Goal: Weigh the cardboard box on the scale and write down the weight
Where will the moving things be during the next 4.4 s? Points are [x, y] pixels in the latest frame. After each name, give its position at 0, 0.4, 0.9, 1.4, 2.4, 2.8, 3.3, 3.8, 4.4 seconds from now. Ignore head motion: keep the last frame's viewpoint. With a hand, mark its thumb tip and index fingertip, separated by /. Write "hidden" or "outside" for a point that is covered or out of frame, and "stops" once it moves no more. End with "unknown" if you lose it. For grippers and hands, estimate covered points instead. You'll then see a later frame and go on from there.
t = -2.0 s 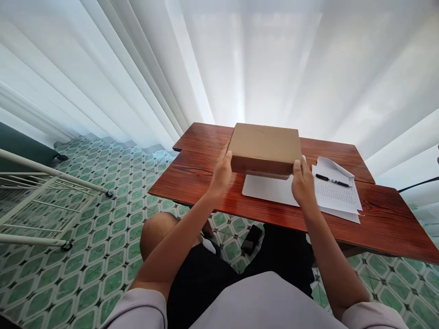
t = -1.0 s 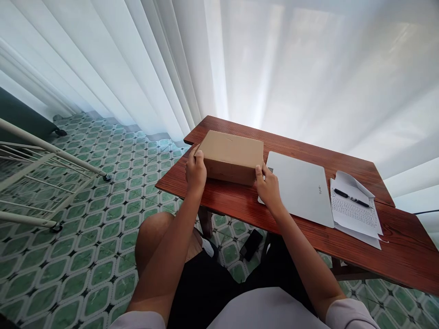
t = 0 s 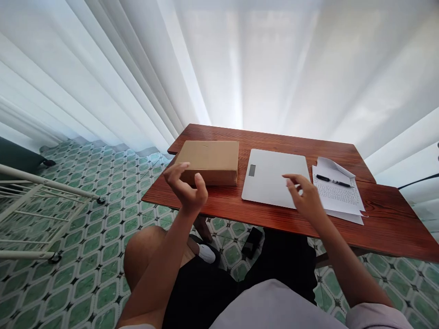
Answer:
black pen: [333, 181] [333, 181] [333, 181] [332, 181] [348, 193] stops
left hand: [200, 176]/[186, 166] [299, 216]/[313, 221] [339, 229]/[347, 226] [337, 224]/[343, 218] [336, 226]/[336, 225] stops
right hand: [288, 180]/[282, 177] [348, 178]/[345, 178] [340, 185]/[339, 182] [344, 185]/[341, 189] [323, 188]/[325, 196] [322, 188]/[327, 197] stops

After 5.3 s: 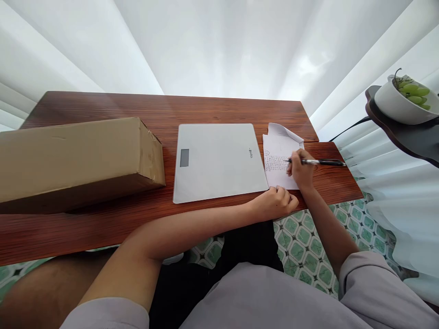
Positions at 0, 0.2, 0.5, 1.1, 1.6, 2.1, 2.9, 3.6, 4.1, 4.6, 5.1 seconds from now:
black pen: [315, 162] [321, 161] [287, 155] stops
left hand: [287, 199]/[286, 198] [285, 199]/[286, 198] [285, 200]/[287, 198] [285, 201]/[288, 198] [258, 219]/[258, 219] [226, 207]/[218, 212] [182, 197]/[180, 205] outside [17, 169]/[9, 164] [21, 170]/[13, 165] [11, 167]/[0, 159]
right hand: [292, 151]/[293, 161] [307, 143]/[308, 151] [297, 153]/[299, 145] [299, 153]/[293, 147] [288, 155]/[286, 164] unknown

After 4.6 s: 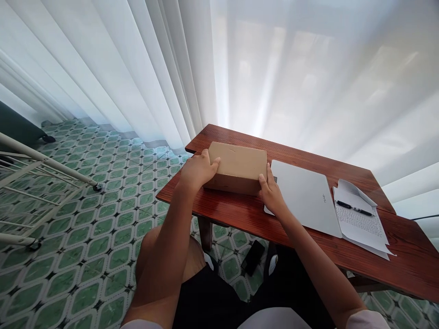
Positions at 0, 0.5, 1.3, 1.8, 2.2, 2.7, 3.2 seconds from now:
brown cardboard box: [236, 167] [237, 165] [266, 158] [306, 166] [326, 177] [325, 182] [324, 184]
left hand: [217, 159]/[207, 155] [218, 157]/[207, 152] [242, 154]/[229, 138] [270, 163]/[264, 145] [291, 176]/[283, 160] [294, 178]/[286, 164] [295, 179]/[287, 165]
right hand: [260, 174]/[267, 162] [260, 173]/[267, 162] [292, 174]/[302, 158] [334, 184]/[344, 168] [355, 195]/[362, 179] [353, 198]/[357, 183] [354, 198]/[354, 185]

